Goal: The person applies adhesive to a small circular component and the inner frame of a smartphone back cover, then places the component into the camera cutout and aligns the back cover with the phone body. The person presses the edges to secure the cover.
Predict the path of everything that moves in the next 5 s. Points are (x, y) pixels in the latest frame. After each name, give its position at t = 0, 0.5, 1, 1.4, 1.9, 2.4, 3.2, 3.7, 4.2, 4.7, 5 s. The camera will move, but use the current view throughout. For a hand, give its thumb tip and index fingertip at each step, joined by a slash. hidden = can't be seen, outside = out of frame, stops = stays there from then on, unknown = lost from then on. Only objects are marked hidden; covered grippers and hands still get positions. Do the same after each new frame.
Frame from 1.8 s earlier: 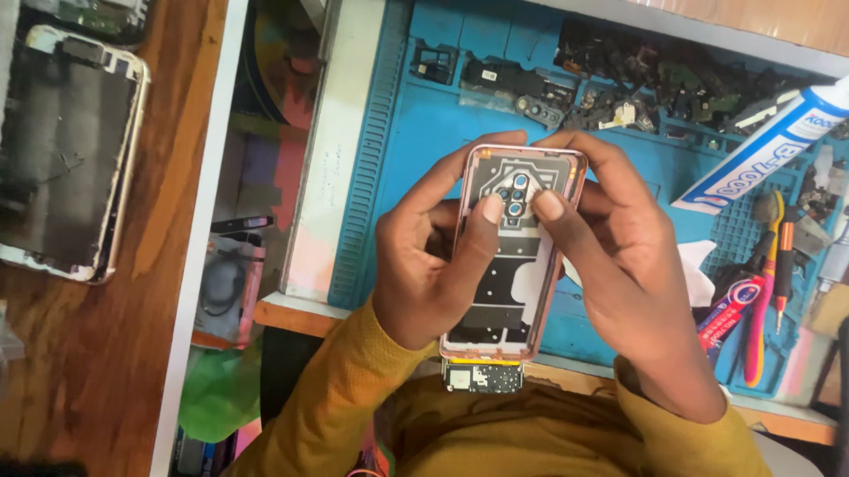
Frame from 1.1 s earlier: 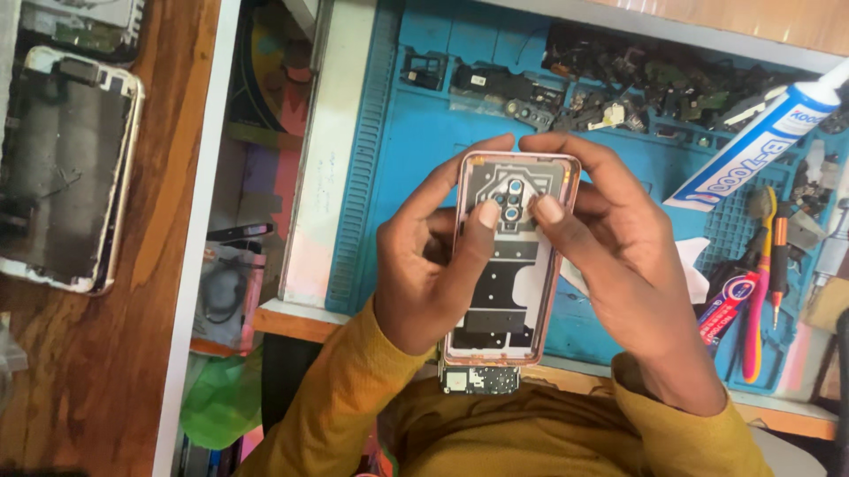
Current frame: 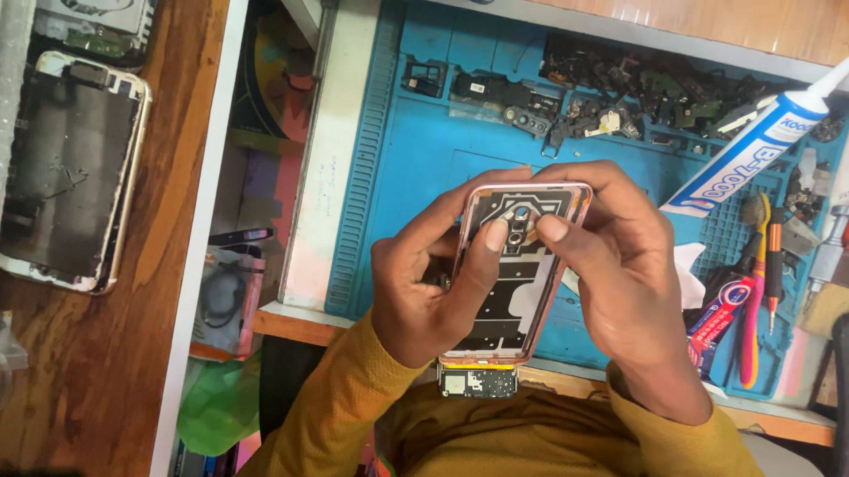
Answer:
iridescent white phone back cover: (512, 276) (519, 284) (515, 280) (515, 272) (522, 283) (552, 291) (561, 272) (622, 251) (625, 273) (584, 169) (600, 134)
left hand: (499, 228)/(512, 169) (512, 248)/(524, 195) (505, 244)/(517, 183) (501, 233)/(482, 203) (515, 244)/(508, 203) (562, 237)/(555, 202) (566, 216)/(556, 206) (582, 243)/(576, 211) (586, 350)/(590, 364) (570, 305)/(571, 308) (508, 191)/(539, 200)
right hand: (544, 221)/(543, 187) (551, 234)/(557, 206) (535, 230)/(542, 216) (537, 215)/(536, 199) (548, 224)/(539, 210) (588, 222)/(561, 218) (594, 217)/(581, 198) (622, 251)/(633, 220) (657, 337)/(674, 334) (643, 240)/(594, 208) (630, 224)/(603, 211)

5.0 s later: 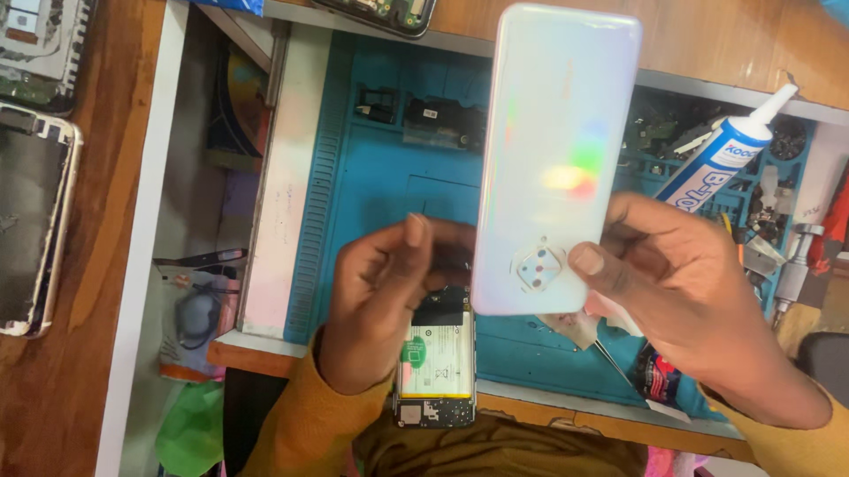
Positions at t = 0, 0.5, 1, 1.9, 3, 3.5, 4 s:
iridescent white phone back cover: (552, 166) (543, 167) (574, 156) (592, 394) (588, 410) (555, 164) (525, 169)
left hand: (442, 233)/(480, 239) (479, 271)/(482, 272) (483, 266)/(486, 251) (492, 320)/(511, 306) (505, 323)/(522, 318) (491, 302)/(511, 271) (474, 275)/(523, 260)
right hand: (582, 258)/(562, 242) (566, 252)/(555, 243) (570, 256)/(558, 237) (584, 347)/(588, 303) (587, 349)/(578, 326) (576, 264)/(562, 249) (583, 255)/(568, 256)

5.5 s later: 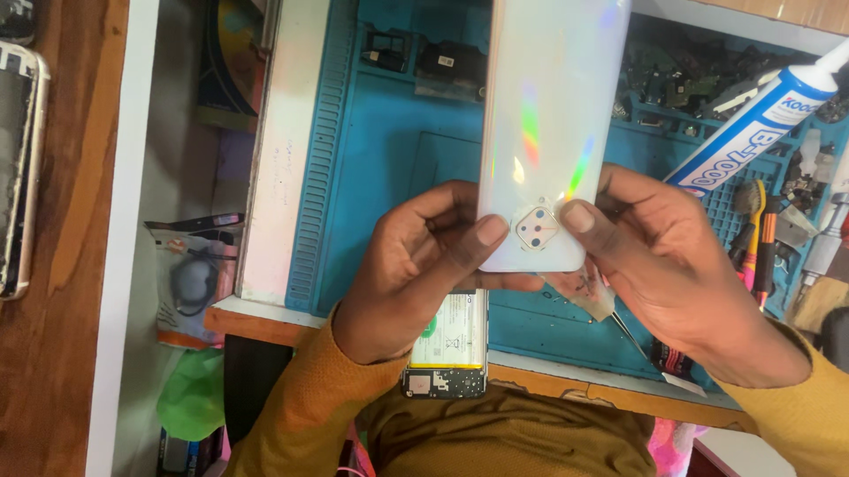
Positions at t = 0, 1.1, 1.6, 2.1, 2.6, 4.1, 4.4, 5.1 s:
iridescent white phone back cover: (550, 119) (544, 117) (534, 112) (532, 137) (540, 198) (674, 392) (683, 360) (732, 462)
phone body with exposed battery: (448, 315) (448, 315) (448, 315) (448, 315) (448, 315) (448, 315) (457, 294) (470, 426)
left hand: (491, 227)/(515, 214) (494, 237)/(488, 254) (490, 232)/(489, 240) (481, 240)/(486, 236) (479, 285)/(478, 279) (410, 250)/(382, 205) (454, 287)/(410, 185) (349, 345)/(486, 288)
right hand: (578, 216)/(536, 200) (564, 236)/(529, 226) (563, 221)/(534, 215) (555, 240)/(538, 232) (557, 308)/(525, 260) (823, 376)/(690, 252) (840, 341)/(659, 271) outside/(695, 341)

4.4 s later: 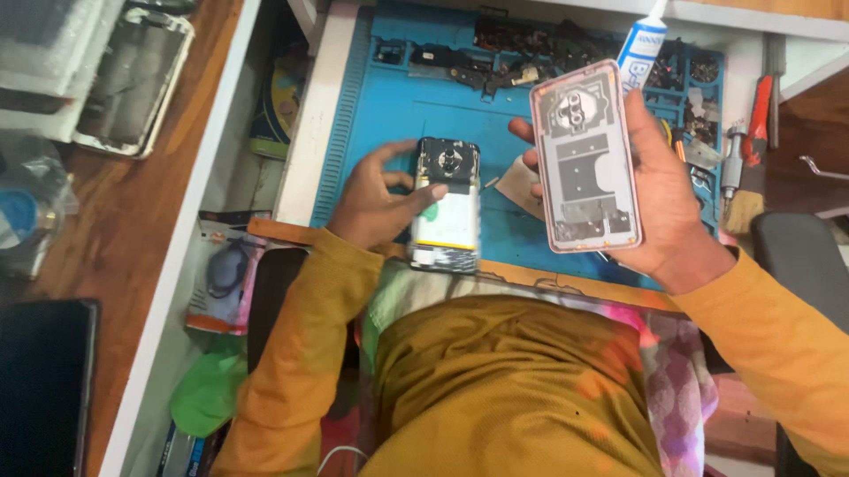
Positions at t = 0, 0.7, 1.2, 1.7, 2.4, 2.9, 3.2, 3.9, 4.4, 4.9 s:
iridescent white phone back cover: (585, 158) (603, 154) (627, 245) (650, 293) (667, 356) (654, 373) (651, 360) (553, 196) (521, 229) (513, 238)
phone body with exposed battery: (447, 204) (452, 193) (472, 214) (471, 213) (472, 210) (468, 215) (469, 216) (478, 212) (494, 236) (489, 245)
left hand: (443, 191)/(411, 138) (375, 138)/(449, 93) (420, 143)/(507, 119) (417, 145)/(500, 122) (420, 145)/(502, 117) (413, 148)/(498, 118) (415, 151)/(495, 119) (425, 151)/(489, 106) (455, 178)/(495, 121) (449, 173)/(499, 122)
right hand: (639, 91)/(547, 97) (677, 96)/(557, 88) (724, 160)/(539, 177) (775, 247)/(546, 194) (826, 301)/(542, 214) (825, 316)/(548, 216) (821, 322)/(548, 218) (568, 168)/(560, 108) (494, 229)/(520, 145) (493, 231)/(515, 149)

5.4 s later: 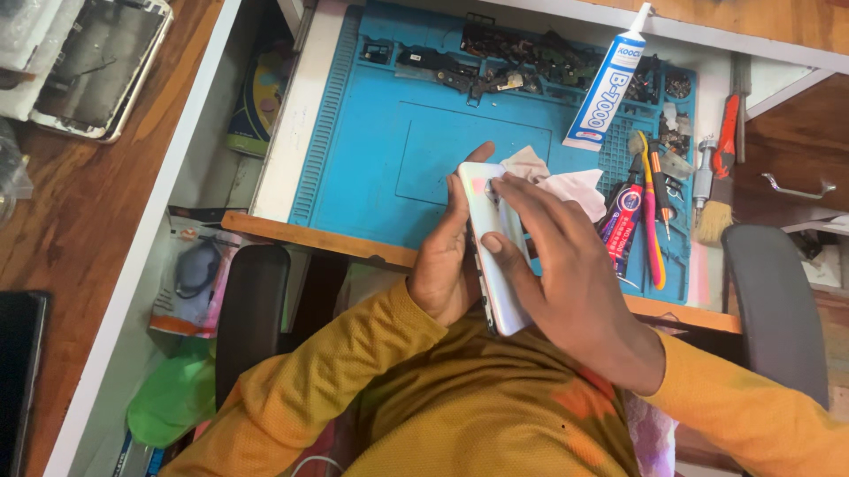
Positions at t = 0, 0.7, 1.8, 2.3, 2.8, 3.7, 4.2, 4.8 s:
iridescent white phone back cover: (496, 249) (468, 227) (462, 232) (475, 233) (461, 250) (453, 259) (452, 256) (460, 252)
phone body with exposed battery: (479, 257) (465, 229) (462, 222) (476, 226) (458, 239) (450, 248) (450, 245) (460, 243)
left hand: (445, 177)/(493, 146) (468, 193)/(468, 138) (413, 243)/(401, 213) (448, 256)/(455, 226) (448, 266)/(447, 246) (481, 274)/(472, 245) (477, 255)/(458, 234) (502, 247)/(482, 241)
right hand: (490, 241)/(503, 183) (485, 237)/(506, 166) (588, 220)/(586, 203) (600, 210)/(588, 201) (569, 230)/(560, 222) (565, 225)/(542, 216) (543, 236)/(532, 211) (551, 229)/(530, 214)

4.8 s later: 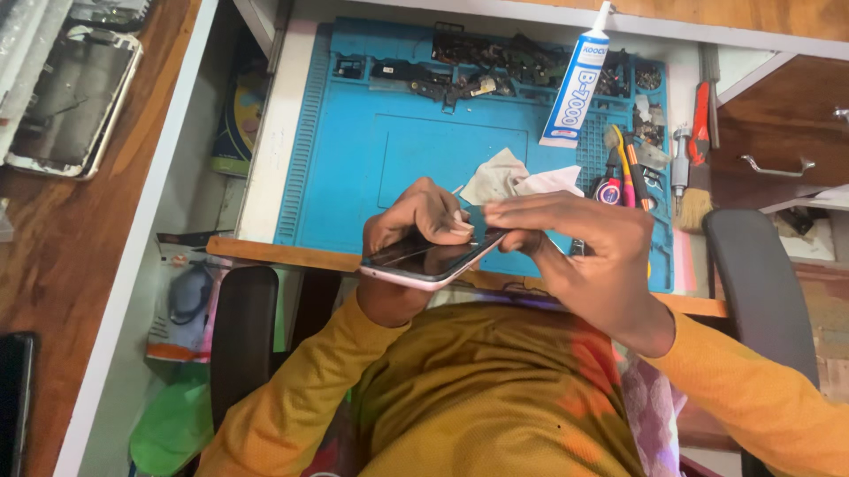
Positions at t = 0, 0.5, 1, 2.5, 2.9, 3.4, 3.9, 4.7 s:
iridescent white phone back cover: (434, 258) (460, 271) (457, 257) (454, 258) (454, 248) (465, 234) (472, 220) (455, 222)
phone body with exposed battery: (434, 249) (460, 262) (457, 248) (454, 249) (452, 239) (462, 226) (472, 213) (455, 217)
left hand: (476, 250)/(455, 246) (496, 278)/(479, 259) (489, 268)/(462, 244) (486, 249)/(460, 240) (480, 242)/(451, 222) (491, 256)/(477, 241) (465, 220)/(460, 195) (462, 240)/(427, 200)
right hand: (522, 229)/(498, 216) (527, 259)/(507, 254) (490, 304)/(496, 253) (511, 247)/(496, 229) (504, 250)/(482, 229) (524, 223)/(512, 215) (550, 210)/(513, 188) (546, 203)/(517, 188)

